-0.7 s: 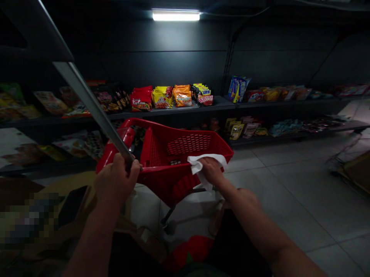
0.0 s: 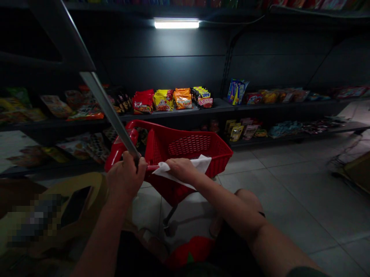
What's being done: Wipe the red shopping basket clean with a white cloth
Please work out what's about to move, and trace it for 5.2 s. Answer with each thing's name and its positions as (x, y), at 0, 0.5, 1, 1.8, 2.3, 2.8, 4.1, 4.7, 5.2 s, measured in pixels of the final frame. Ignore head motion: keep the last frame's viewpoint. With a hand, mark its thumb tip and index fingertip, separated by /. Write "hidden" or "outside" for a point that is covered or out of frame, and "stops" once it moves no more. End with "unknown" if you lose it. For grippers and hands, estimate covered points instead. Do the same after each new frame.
white cloth: (184, 169) (221, 151) (193, 150) (222, 161) (214, 167) hidden (174, 209) (184, 198) (194, 188)
left hand: (141, 158)/(133, 157) (139, 157)/(130, 156) (141, 157)/(133, 155) (137, 157)/(129, 155) (140, 157)/(132, 155) (140, 156)/(132, 155) (173, 167)/(176, 161) (174, 166)/(174, 168) (172, 163)/(168, 165)
right hand: (169, 169)/(171, 167) (218, 157)/(218, 158) (203, 136)/(200, 134) (220, 160)/(219, 157) (203, 172)/(203, 162) unknown

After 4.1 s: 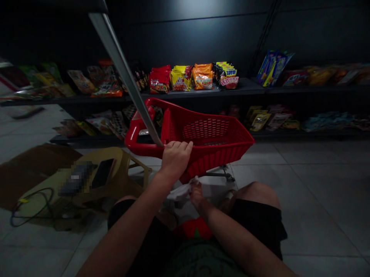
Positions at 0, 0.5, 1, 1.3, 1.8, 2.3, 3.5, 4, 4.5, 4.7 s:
red shopping basket cart: (192, 138) (191, 140) (188, 138) (189, 138) (189, 141) (188, 141) stops
white cloth: (185, 191) (196, 183) (207, 175) (186, 177) (216, 161) (230, 156) (242, 161) (196, 176) (205, 172) (183, 183)
left hand: (189, 152)/(192, 146) (191, 151)/(189, 153) (188, 147)/(184, 149) (189, 148)/(186, 150) (192, 150)/(188, 152) (191, 150)/(188, 151) (188, 151)/(185, 154) stops

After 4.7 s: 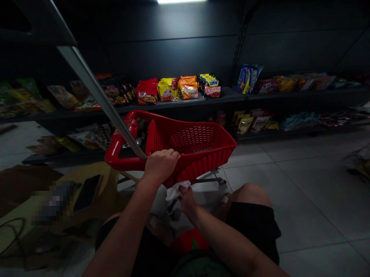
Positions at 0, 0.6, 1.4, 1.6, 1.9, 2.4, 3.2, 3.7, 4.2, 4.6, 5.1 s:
red shopping basket cart: (174, 148) (174, 147) (173, 147) (172, 144) (167, 144) (165, 145) (156, 147) (150, 147) (152, 145) (152, 143) (149, 147)
white cloth: (176, 191) (206, 157) (206, 148) (182, 152) (221, 152) (179, 159) (189, 174) (206, 159) (195, 182) (211, 159) (205, 170)
left hand: (178, 156)/(175, 159) (179, 155)/(175, 158) (178, 155)/(174, 157) (174, 154)/(170, 157) (164, 153)/(161, 155) (158, 150)/(151, 155) (183, 163)/(177, 168) (169, 168)/(164, 174) (172, 161)/(167, 167) (186, 149)/(180, 154) (193, 148)/(187, 154)
right hand: (180, 185)/(185, 183) (204, 161)/(208, 157) (207, 153)/(204, 146) (190, 159)/(184, 152) (221, 158)/(220, 152) (178, 165)/(177, 156) (197, 184)/(196, 176) (210, 163)/(204, 158) (203, 183)/(196, 175) (211, 164)/(211, 159) (209, 169)/(211, 161)

